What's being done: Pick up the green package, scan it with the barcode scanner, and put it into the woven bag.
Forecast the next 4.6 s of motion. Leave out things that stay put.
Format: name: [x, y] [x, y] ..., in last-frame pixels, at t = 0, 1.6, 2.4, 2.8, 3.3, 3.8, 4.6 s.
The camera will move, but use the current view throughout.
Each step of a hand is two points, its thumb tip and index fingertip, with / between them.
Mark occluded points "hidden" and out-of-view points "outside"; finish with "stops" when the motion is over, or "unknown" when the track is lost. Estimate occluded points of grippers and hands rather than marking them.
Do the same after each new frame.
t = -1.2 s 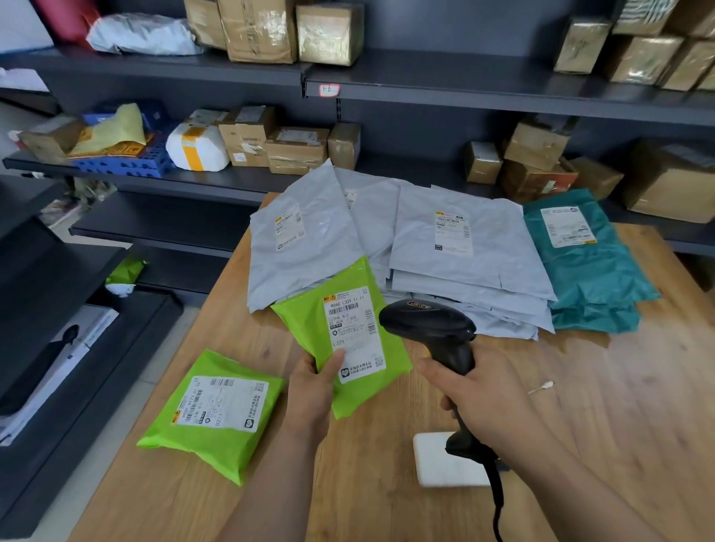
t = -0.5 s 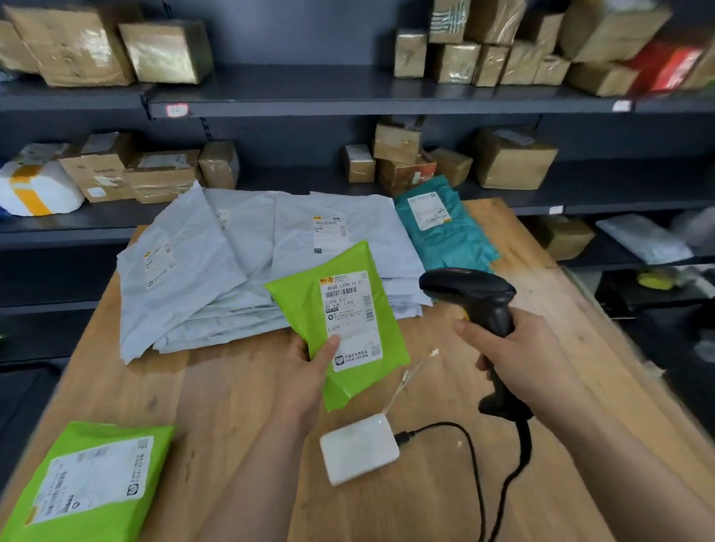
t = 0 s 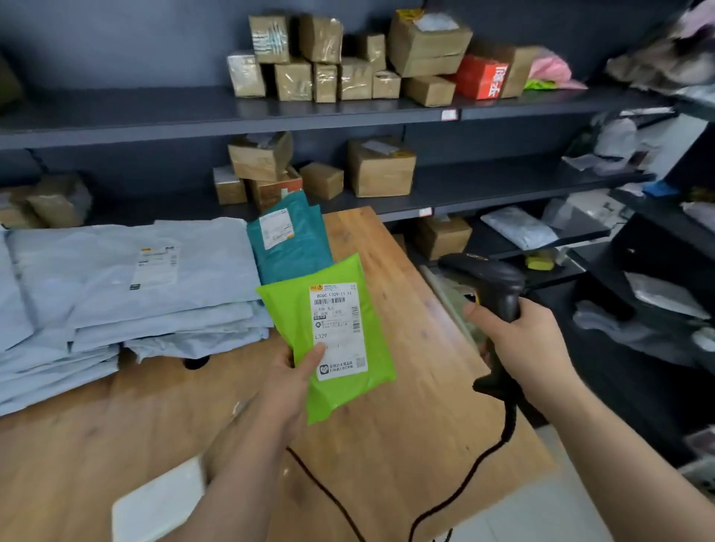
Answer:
black barcode scanner: [495, 296] [551, 317] [545, 297] [540, 258] [309, 285] [82, 362] [28, 402]
green package: [330, 333] [447, 349] [475, 330] [473, 343] stops
left hand: [326, 345]/[321, 336] [437, 351]/[430, 355] [458, 316]/[447, 317] [459, 256]/[445, 249] [223, 352]/[208, 342] outside outside
right hand: [463, 300]/[476, 316] [536, 314]/[540, 321] [531, 299]/[538, 307] [520, 261]/[524, 271] [284, 305]/[304, 318] [57, 396]/[93, 399] [3, 435]/[27, 438]

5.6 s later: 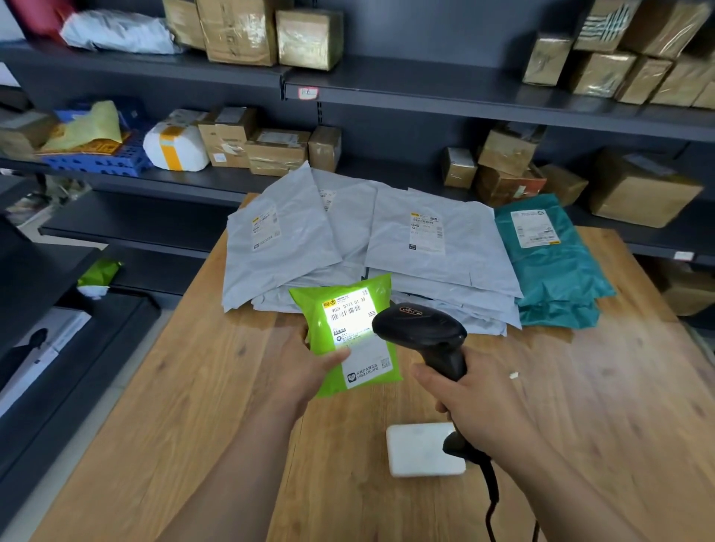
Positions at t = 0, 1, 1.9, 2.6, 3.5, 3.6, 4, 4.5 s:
black barcode scanner: [436, 344] [491, 347] outside outside outside outside outside outside
green package: [349, 334] [369, 336] outside outside [676, 429] [677, 428] outside outside
left hand: [352, 351]/[335, 326] [368, 352]/[355, 329] outside outside [664, 436]/[640, 431] [664, 436]/[637, 428] [694, 406]/[667, 402] outside
right hand: [414, 363]/[439, 381] [465, 365]/[481, 378] outside outside outside outside outside outside

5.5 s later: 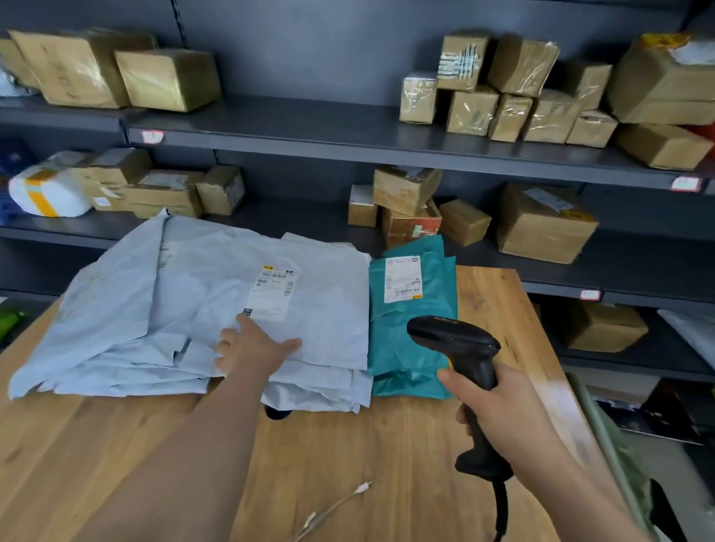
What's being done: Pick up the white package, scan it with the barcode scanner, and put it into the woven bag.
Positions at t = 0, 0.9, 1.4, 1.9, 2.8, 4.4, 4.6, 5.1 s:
black barcode scanner: [468, 358] [410, 425] [389, 434] [330, 487] [337, 487] outside outside outside
white package: [285, 302] [301, 404] [315, 420] [290, 426] [288, 428] outside outside [618, 512]
left hand: [299, 340]/[238, 320] [259, 408]/[196, 414] [257, 419]/[245, 413] [223, 428]/[233, 418] [224, 423]/[234, 418] outside outside [595, 472]/[575, 461]
right hand: [439, 368]/[452, 383] [383, 447]/[402, 472] [361, 457]/[377, 474] [298, 512]/[315, 540] [305, 512]/outside outside outside outside

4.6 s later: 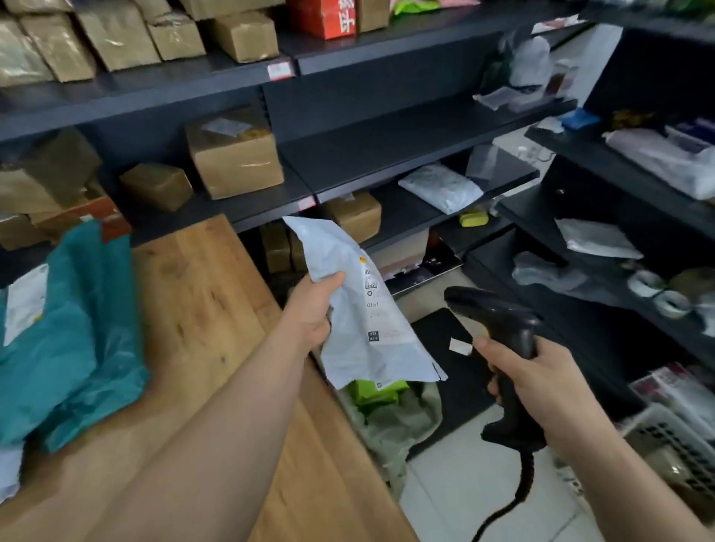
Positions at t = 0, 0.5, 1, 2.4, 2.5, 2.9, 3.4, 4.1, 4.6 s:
black barcode scanner: [508, 330] [465, 310] [442, 315] [5, 416] outside outside outside outside outside
white package: [363, 307] [375, 373] [377, 381] [401, 345] stops
left hand: [344, 276]/[351, 268] [348, 352]/[339, 352] [336, 375]/[332, 378] outside outside outside outside outside outside
right hand: [474, 339]/[485, 359] [448, 319]/[460, 330] [430, 324]/[441, 333] outside/[5, 472] outside outside outside outside outside

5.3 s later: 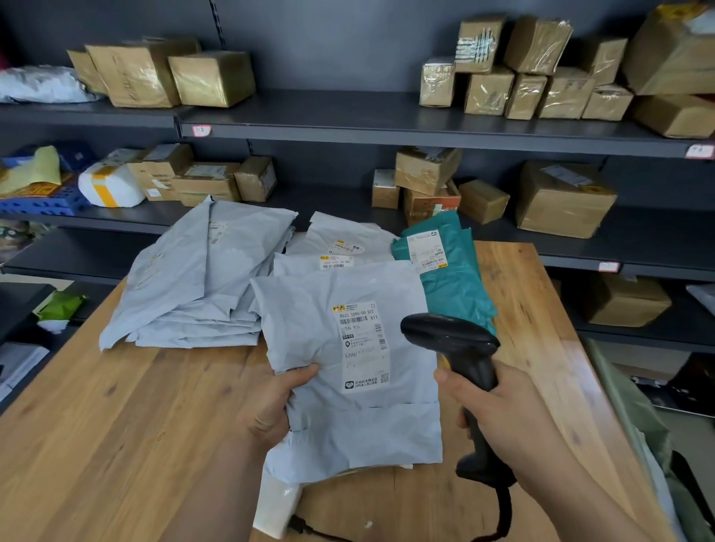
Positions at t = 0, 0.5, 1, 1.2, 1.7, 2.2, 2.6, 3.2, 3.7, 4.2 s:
black barcode scanner: [466, 352] outside outside outside outside outside outside [518, 315] [456, 298] [425, 297]
white package: [355, 367] [510, 361] outside [700, 467] [622, 469] [632, 468] [654, 461] stops
white package: [333, 263] [333, 263] [333, 263] [333, 263] [333, 263] [333, 263] [333, 263] [333, 263] [347, 320] [345, 344]
left hand: [320, 371]/[323, 354] [475, 338]/[475, 321] [706, 410]/[700, 401] [679, 431]/[674, 424] [595, 432]/[580, 430] [592, 415]/[574, 423] [650, 365]/[639, 357] [309, 326]/[283, 328] [318, 274]/[300, 290] [315, 320]/[317, 308]
right hand: [438, 369]/[455, 396] outside outside outside outside outside outside [489, 331]/[501, 348] [431, 310]/[443, 326] [401, 310]/[416, 329]

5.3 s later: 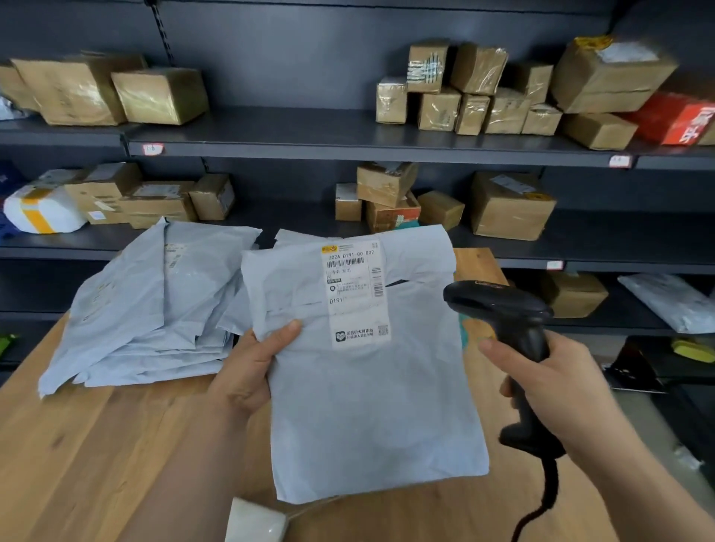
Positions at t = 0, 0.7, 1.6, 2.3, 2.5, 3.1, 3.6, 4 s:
black barcode scanner: [514, 324] outside outside outside outside outside [692, 386] [667, 389]
white package: [366, 363] [560, 386] [644, 433] [606, 445] [604, 445] outside hidden hidden
white package: hidden [380, 320] [386, 385] [386, 385] [386, 385] [386, 385] [426, 358] hidden
left hand: [301, 328]/[308, 311] [514, 313]/[484, 294] [598, 366]/[594, 367] [550, 397]/[537, 399] [547, 400]/[534, 404] [574, 371]/[550, 347] [486, 409]/[499, 423] unknown
right hand: [482, 337]/[498, 359] outside outside outside outside outside [664, 399]/[673, 423] [632, 399]/[645, 423]

